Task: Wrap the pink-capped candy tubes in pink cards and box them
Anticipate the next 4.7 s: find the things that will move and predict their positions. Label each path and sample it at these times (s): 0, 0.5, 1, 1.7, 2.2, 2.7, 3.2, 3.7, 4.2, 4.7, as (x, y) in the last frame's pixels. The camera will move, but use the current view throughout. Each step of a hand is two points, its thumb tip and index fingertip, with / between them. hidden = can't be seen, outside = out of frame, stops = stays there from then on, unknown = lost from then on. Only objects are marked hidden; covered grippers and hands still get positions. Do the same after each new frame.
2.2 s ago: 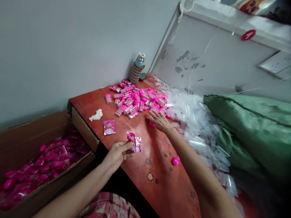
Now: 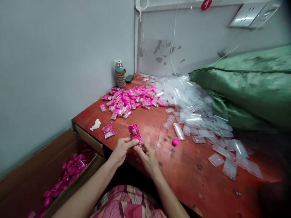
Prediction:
pink printed card sleeve: (135, 133) (132, 133) (76, 137) hidden hidden hidden hidden hidden hidden hidden
pink-capped candy tube: (138, 141) (135, 142) (74, 137) hidden hidden hidden hidden hidden hidden hidden
pink printed card sleeve: (134, 138) (134, 138) (134, 138) (137, 133) (131, 138) (122, 137) (127, 134) (130, 133) (129, 131) (131, 131)
pink-capped candy tube: hidden hidden hidden hidden hidden hidden (142, 133) (135, 142) stops
left hand: (138, 140)/(140, 144) (136, 139)/(137, 142) (87, 139)/(98, 133) (134, 140)/(135, 133) (132, 135)/(132, 140) (120, 135)/(122, 137) (124, 132)/(124, 133) (128, 132)/(129, 136) (131, 134)/(134, 137) (133, 136)/(135, 138)
right hand: (137, 146)/(138, 148) (140, 146)/(140, 143) (137, 137)/(137, 140) (137, 133)/(140, 129) (141, 114)/(143, 116) unknown

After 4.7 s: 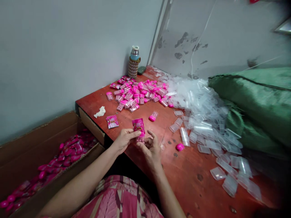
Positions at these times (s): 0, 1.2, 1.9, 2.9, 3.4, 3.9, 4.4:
pink printed card sleeve: (138, 127) (136, 129) (129, 132) hidden hidden hidden hidden
pink-capped candy tube: (140, 138) (139, 141) (132, 141) hidden hidden hidden hidden
left hand: (141, 133)/(142, 135) (139, 137)/(138, 140) (132, 138)/(134, 142) (110, 129)/(111, 124) (113, 129)/(115, 123) (115, 126)/(117, 124) (112, 122)/(109, 110)
right hand: (140, 143)/(148, 132) (139, 142)/(145, 134) (134, 145)/(139, 138) (117, 120)/(115, 117) (115, 119)/(113, 118) (115, 117)/(116, 119) unknown

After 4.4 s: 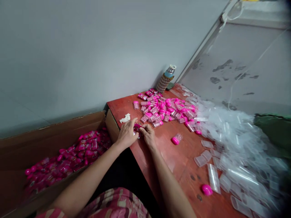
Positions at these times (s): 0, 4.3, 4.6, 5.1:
stack of pink card sleeves: (138, 128) (155, 158) (161, 154) (163, 153)
left hand: (136, 132)/(137, 120) (153, 139)/(152, 151) (149, 146)/(147, 156) (147, 146)/(149, 139)

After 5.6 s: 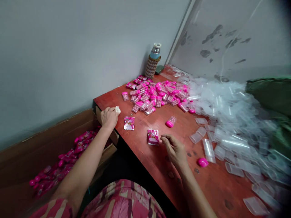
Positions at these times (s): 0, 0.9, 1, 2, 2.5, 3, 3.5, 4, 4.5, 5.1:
pink-capped candy tube: (171, 122) (171, 122) (171, 122) (171, 123) (173, 142) (174, 139) (172, 141) (168, 140) (167, 147) (161, 153)
pink printed card sleeve: hidden (156, 136) (158, 134) (147, 138) (152, 138) (158, 142) (155, 140) (153, 140) (146, 138) (150, 139)
left hand: (118, 112)/(117, 112) (155, 140)/(159, 135) (156, 141)/(160, 135) (149, 139)/(148, 142) (155, 138)/(154, 140) (159, 143)/(160, 146) (156, 139)/(153, 143) (155, 144)/(157, 144) (150, 138)/(149, 140) (153, 138)/(153, 141)
right hand: (164, 139)/(161, 138) (166, 138)/(166, 134) (164, 136)/(165, 132) (175, 123)/(168, 119) (170, 143)/(169, 143) (164, 139)/(169, 139) (164, 144)/(167, 142) (159, 141)/(163, 141) (165, 150)/(162, 148) (159, 157)/(157, 157)

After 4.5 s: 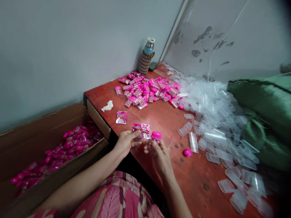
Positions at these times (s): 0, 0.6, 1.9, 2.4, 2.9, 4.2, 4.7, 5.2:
pink-capped candy tube: (156, 139) (151, 145) (150, 144) (150, 143) (149, 141) hidden hidden hidden
pink printed card sleeve: (137, 131) (141, 131) (147, 131) (147, 130) (146, 129) hidden hidden hidden
left hand: (141, 131)/(140, 133) (144, 131)/(143, 134) (147, 132)/(148, 142) (150, 137)/(147, 144) (149, 136)/(148, 142) (147, 133)/(149, 128) (149, 134)/(148, 123) (142, 130)/(142, 131)
right hand: (153, 142)/(151, 140) (148, 148)/(147, 148) (148, 147)/(146, 148) (147, 146)/(145, 147) (148, 148)/(148, 143) (154, 141)/(154, 145) (154, 128)/(157, 125) (162, 115)/(161, 116)

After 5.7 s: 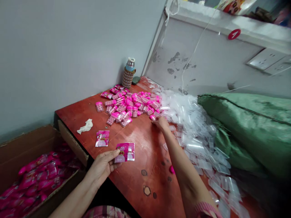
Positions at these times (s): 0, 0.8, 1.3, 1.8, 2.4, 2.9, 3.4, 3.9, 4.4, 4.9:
pink printed card sleeve: (121, 153) (125, 154) (125, 151) (128, 152) (131, 148) (131, 149) (129, 152) (128, 155) (124, 157) hidden
pink-capped candy tube: (154, 117) (146, 150) (141, 167) (131, 172) (134, 170) (135, 170) (131, 173) (128, 171) (124, 170) hidden
left hand: (120, 151)/(119, 151) (123, 152)/(122, 153) (123, 151)/(122, 152) (127, 151)/(126, 156) (134, 156)/(134, 162) (137, 161)/(136, 167) (133, 163)/(133, 170) (131, 166)/(130, 177) (130, 169)/(126, 178) (113, 160)/(114, 148)
right hand: (153, 121)/(156, 121) (145, 154)/(149, 149) (143, 168)/(140, 172) (132, 173)/(130, 178) (134, 172)/(131, 173) (136, 170)/(131, 174) (133, 169)/(128, 172) (132, 169)/(127, 175) (127, 170)/(127, 174) (134, 164)/(132, 169)

